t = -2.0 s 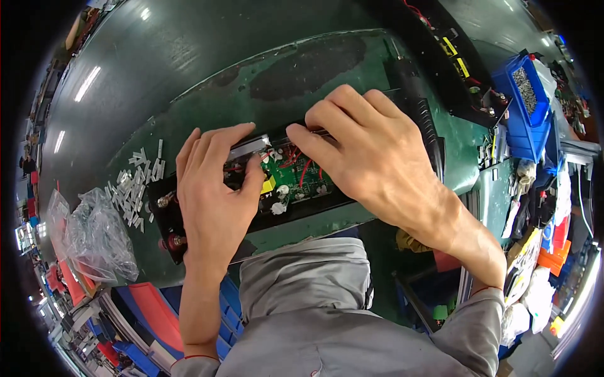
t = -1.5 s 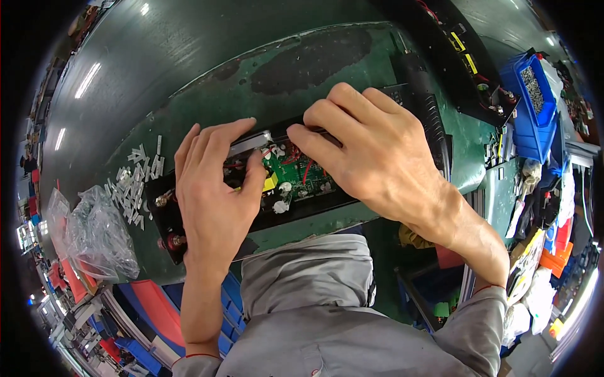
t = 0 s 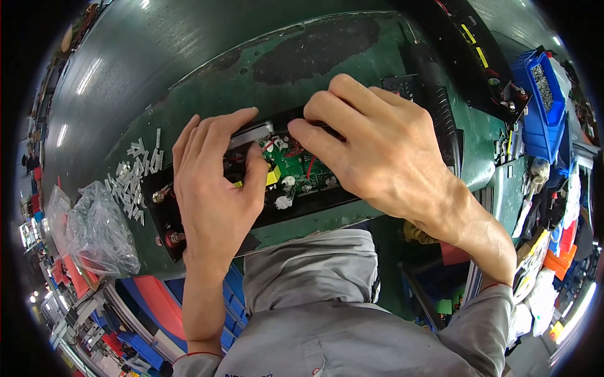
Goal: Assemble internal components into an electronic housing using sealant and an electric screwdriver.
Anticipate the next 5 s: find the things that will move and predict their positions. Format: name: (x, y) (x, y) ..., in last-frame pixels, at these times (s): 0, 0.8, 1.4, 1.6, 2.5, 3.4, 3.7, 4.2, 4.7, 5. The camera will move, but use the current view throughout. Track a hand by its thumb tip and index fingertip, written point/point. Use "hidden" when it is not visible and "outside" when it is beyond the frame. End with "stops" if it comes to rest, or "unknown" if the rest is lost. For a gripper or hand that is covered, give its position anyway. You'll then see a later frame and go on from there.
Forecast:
black inverter housing with circuit board: (281, 170) (280, 171) (277, 172) (277, 171) (278, 173) (278, 154) (222, 97) (147, 33) (110, 49) (110, 49)
metal tweezers: (281, 133) (283, 127) hidden hidden hidden (481, 135) (470, 126) (466, 144) (474, 160) (473, 159)
right hand: (324, 152)/(327, 135) (329, 144)/(308, 121) (321, 152)/(326, 135) (321, 149)/(309, 127) (308, 154)/(313, 138) (475, 145)/(475, 134) (468, 138)/(467, 128) (462, 149)/(464, 145) (468, 169)/(471, 163) (467, 167)/(471, 162)

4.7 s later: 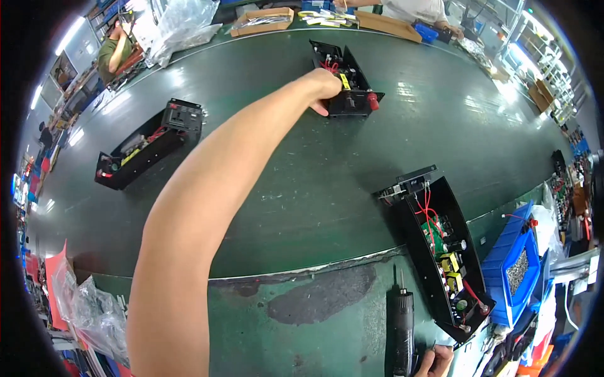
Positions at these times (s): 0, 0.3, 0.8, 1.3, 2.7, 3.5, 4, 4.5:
black inverter housing with circuit board: (345, 81) (330, 91) (246, 355) (268, 369) (273, 362) (285, 360) (274, 355) (268, 363)
metal tweezers: (435, 346) (435, 345) (438, 328) (408, 362) outside hidden hidden hidden
left hand: (341, 76)/(328, 92) (304, 103)/(305, 111) (188, 338)/(184, 329) (215, 352)/(222, 332) (215, 372)/(197, 343) outside/(215, 355) outside (126, 328)/(124, 323)
right hand: (428, 353)/(433, 348) (429, 351)/(433, 347) (429, 335)/(436, 325) (404, 358)/(411, 349) outside (358, 374)/(376, 364) (361, 332)/(356, 312) (283, 290)/(271, 276)

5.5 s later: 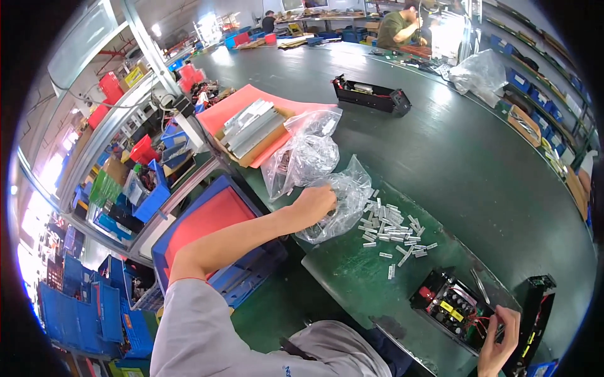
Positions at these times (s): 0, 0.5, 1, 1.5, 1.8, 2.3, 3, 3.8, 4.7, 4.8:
black inverter housing with circuit board: (455, 311) (455, 311) (455, 311) (455, 311) (455, 311) (455, 311) (448, 316) (444, 319) (439, 323) (438, 323)
left hand: (329, 209)/(323, 208) (332, 216)/(328, 212) (320, 204)/(319, 200) (311, 190)/(314, 180) (358, 323)/(378, 302) (409, 325)/(422, 309) (451, 275)/(450, 275) (452, 271)/(447, 277) (448, 272)/(446, 276) (446, 272)/(446, 276)
right hand: (493, 318)/(497, 308) (489, 329)/(491, 320) (479, 333)/(483, 325) (459, 349)/(464, 341) (393, 354)/(403, 339) (405, 351)/(414, 345) (410, 343)/(420, 339) (413, 348)/(425, 344) stops

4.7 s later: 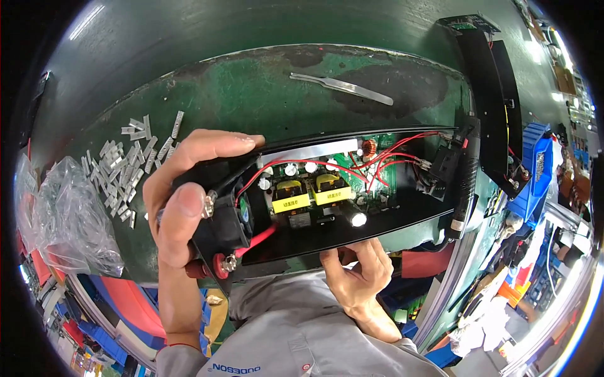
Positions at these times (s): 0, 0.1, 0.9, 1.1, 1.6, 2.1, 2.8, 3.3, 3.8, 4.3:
black inverter housing with circuit board: (326, 193) (323, 192) (329, 192) (330, 190) (328, 192) (338, 170) stops
metal tweezers: (343, 87) (343, 87) (343, 87) (343, 87) (343, 87) (327, 60) (135, 263) (139, 254) (142, 249) (134, 246)
left hand: (190, 196)/(240, 144) (186, 198)/(239, 145) (192, 198)/(241, 144) (200, 196)/(241, 143) (194, 193)/(236, 148) (122, 277)/(146, 216) (109, 254)/(132, 246) (127, 254)/(146, 242) (141, 245)/(147, 234) (106, 255)/(128, 229)
right hand: (324, 244)/(333, 237) (322, 243)/(332, 234) (337, 240)/(350, 249) (342, 246)/(321, 217) (358, 220)/(353, 194) (341, 71)/(342, 56) (112, 229)/(82, 245) (113, 181)/(106, 182) (136, 172)/(136, 163) (122, 202)/(114, 190)

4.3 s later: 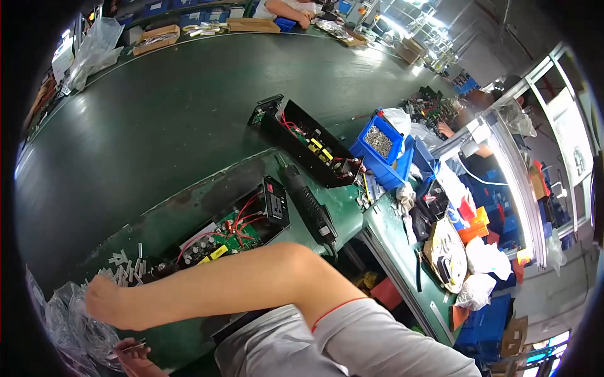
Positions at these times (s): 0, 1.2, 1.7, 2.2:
metal tweezers: (132, 347) (201, 269) (201, 272) (218, 271)
small metal clamp strip: hidden (248, 275) (243, 271) (225, 263)
left hand: (112, 351)/(124, 337) (209, 277)/(205, 263) (214, 278)/(206, 265) (221, 283)/(218, 272)
right hand: (115, 317)/(107, 309) (256, 273)/(248, 267) (257, 269)/(251, 261) (332, 221)/(340, 205)

